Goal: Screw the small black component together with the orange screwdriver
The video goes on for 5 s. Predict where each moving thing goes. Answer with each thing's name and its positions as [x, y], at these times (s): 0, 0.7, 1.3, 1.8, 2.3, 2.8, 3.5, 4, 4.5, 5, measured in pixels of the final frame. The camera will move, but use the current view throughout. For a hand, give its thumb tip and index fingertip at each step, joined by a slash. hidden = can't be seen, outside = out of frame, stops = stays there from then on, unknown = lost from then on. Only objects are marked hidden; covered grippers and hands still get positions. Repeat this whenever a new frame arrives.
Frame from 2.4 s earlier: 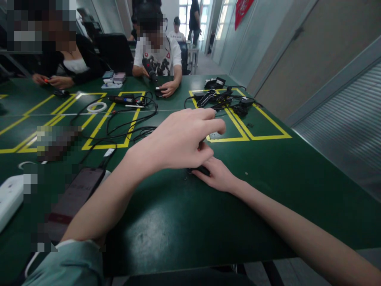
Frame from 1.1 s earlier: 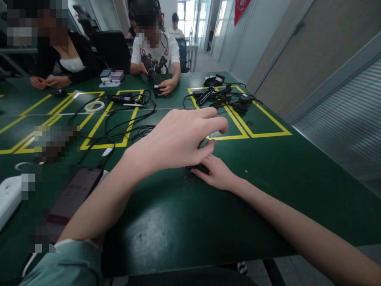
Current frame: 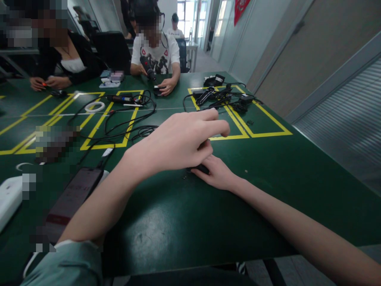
left hand: [207, 139]/[218, 139] [206, 138]/[220, 135] [205, 136]/[218, 135] [208, 139]/[216, 136] [204, 139]/[216, 138] [207, 138]/[216, 137] [205, 138]/[225, 128] [205, 139]/[224, 134] [208, 141]/[223, 134] [205, 139]/[222, 137]

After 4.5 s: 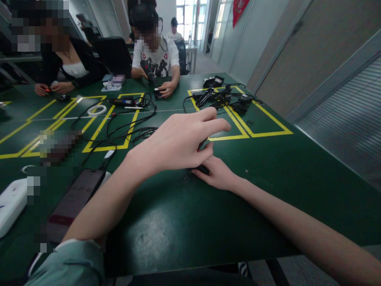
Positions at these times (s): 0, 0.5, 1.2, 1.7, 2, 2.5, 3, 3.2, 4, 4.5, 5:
left hand: [207, 141]/[222, 134] [203, 140]/[220, 137] [203, 141]/[219, 135] [206, 138]/[219, 136] [205, 143]/[222, 138] [207, 141]/[219, 137] [206, 144]/[217, 139] [206, 138]/[216, 135] [207, 137]/[219, 134] [210, 136]/[212, 141] [209, 138]/[214, 140]

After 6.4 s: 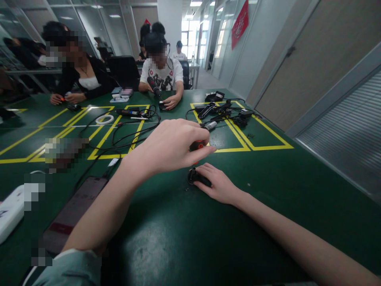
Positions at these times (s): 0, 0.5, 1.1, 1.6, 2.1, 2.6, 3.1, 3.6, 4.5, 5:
left hand: [209, 148]/[202, 151] [205, 145]/[211, 151] [202, 154]/[210, 159] [218, 147]/[204, 152] [213, 143]/[217, 148] [212, 154]/[218, 148] [205, 145]/[208, 152] [198, 150]/[203, 153] [202, 151]/[212, 148] [204, 148]/[209, 151]

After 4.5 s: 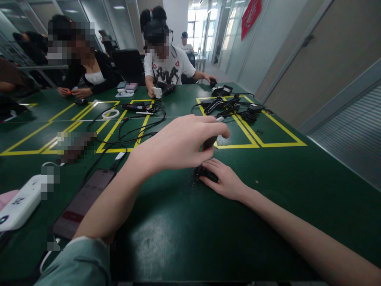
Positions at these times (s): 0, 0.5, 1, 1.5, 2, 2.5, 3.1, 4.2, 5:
orange and black screwdriver: [208, 145] [206, 146] [207, 147] [206, 144] [207, 146] [208, 147] [176, 170] [185, 171] [185, 171]
small black and silver cylindrical component with shaft: [209, 176] [209, 176] [210, 175] [209, 175] [209, 175] [209, 175] [208, 173] [213, 174] [217, 171]
small round black cap: [198, 172] [198, 171] [199, 172] [199, 171] [199, 172] [198, 171] [198, 169] [207, 173] [211, 170]
left hand: [210, 145]/[221, 143] [212, 142]/[217, 145] [210, 145]/[218, 143] [214, 142]/[217, 136] [211, 143]/[214, 144] [212, 144]/[222, 145] [184, 165]/[189, 162] [204, 178]/[209, 171] [210, 175]/[214, 162]
right hand: [200, 177]/[197, 171] [200, 177]/[197, 171] [202, 176]/[195, 164] [201, 177]/[195, 163] [201, 177]/[194, 163] [200, 177]/[196, 170] [199, 178]/[196, 172] [208, 177]/[213, 182] [207, 178]/[208, 172]

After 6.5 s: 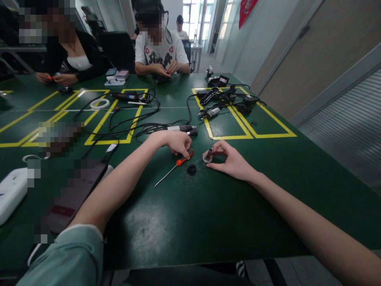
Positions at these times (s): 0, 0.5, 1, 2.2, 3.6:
small black and silver cylindrical component with shaft: [208, 156] [203, 160] [205, 157] hidden [306, 155]
left hand: [187, 160]/[184, 153] [194, 146]/[189, 145] stops
right hand: [205, 166]/[214, 153] [184, 176]/[195, 147] [179, 184]/[182, 179] [250, 155]/[252, 157] [210, 163]/[205, 167]

